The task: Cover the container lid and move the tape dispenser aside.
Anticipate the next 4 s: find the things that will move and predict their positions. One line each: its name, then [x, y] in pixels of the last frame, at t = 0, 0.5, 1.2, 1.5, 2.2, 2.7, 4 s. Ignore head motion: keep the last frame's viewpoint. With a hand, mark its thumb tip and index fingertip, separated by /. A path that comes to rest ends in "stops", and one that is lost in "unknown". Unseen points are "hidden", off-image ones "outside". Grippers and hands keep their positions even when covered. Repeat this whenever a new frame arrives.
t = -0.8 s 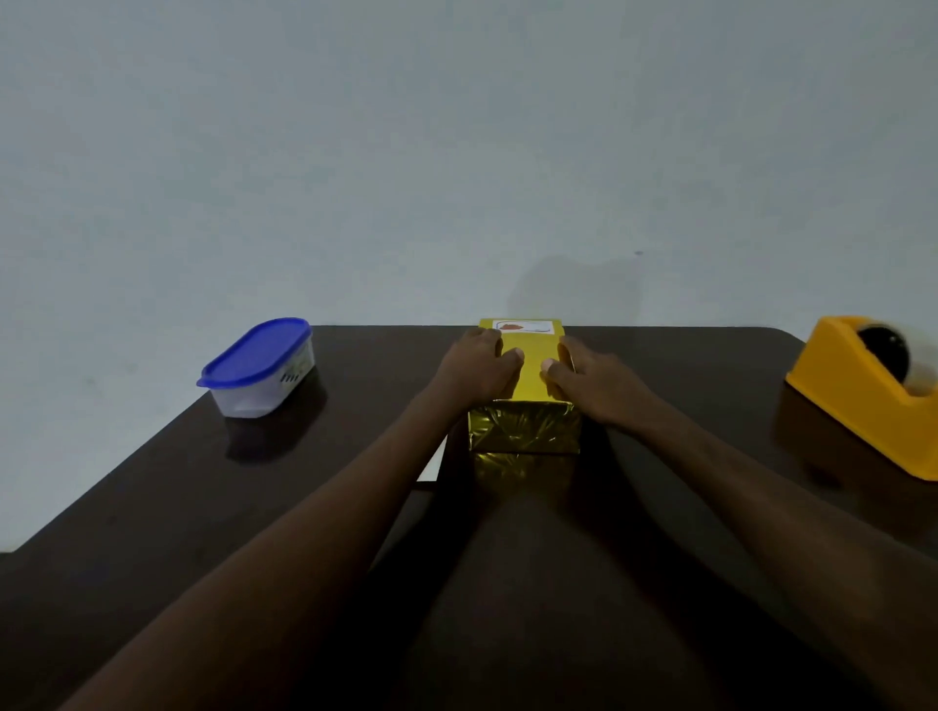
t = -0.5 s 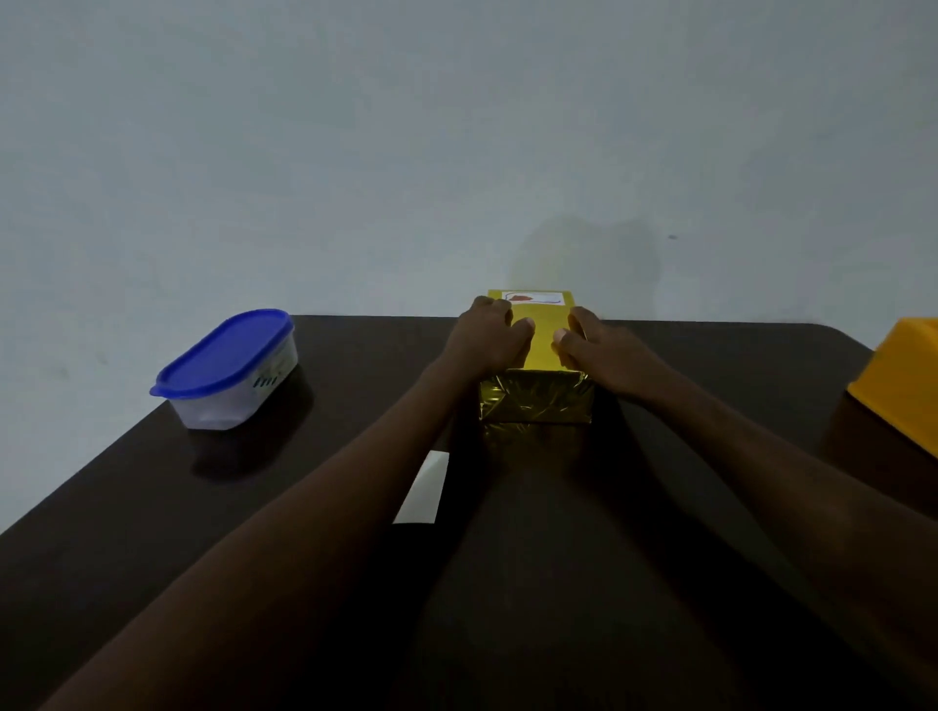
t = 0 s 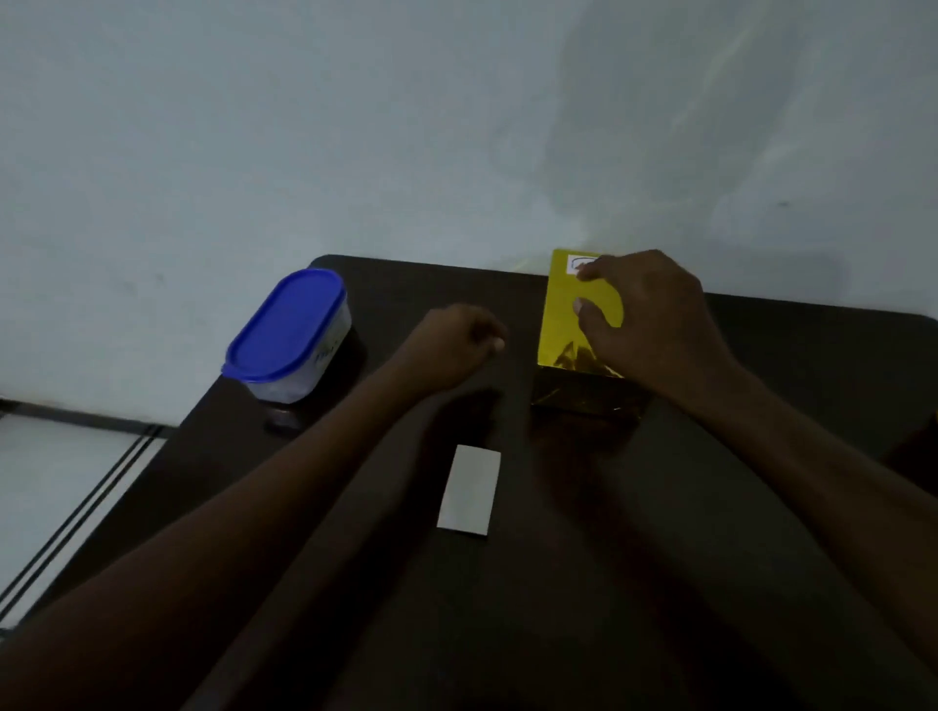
small white paper slip: [469, 490] [470, 504] [502, 217] [617, 56] hidden hidden outside
left hand: [495, 342]/[502, 332] [457, 485]/[468, 468] [481, 197]/[492, 204] [627, 4]/[622, 10] unknown
right hand: [581, 304]/[588, 278] [474, 500]/[468, 471] [505, 188]/[508, 198] outside/[659, 5] unknown

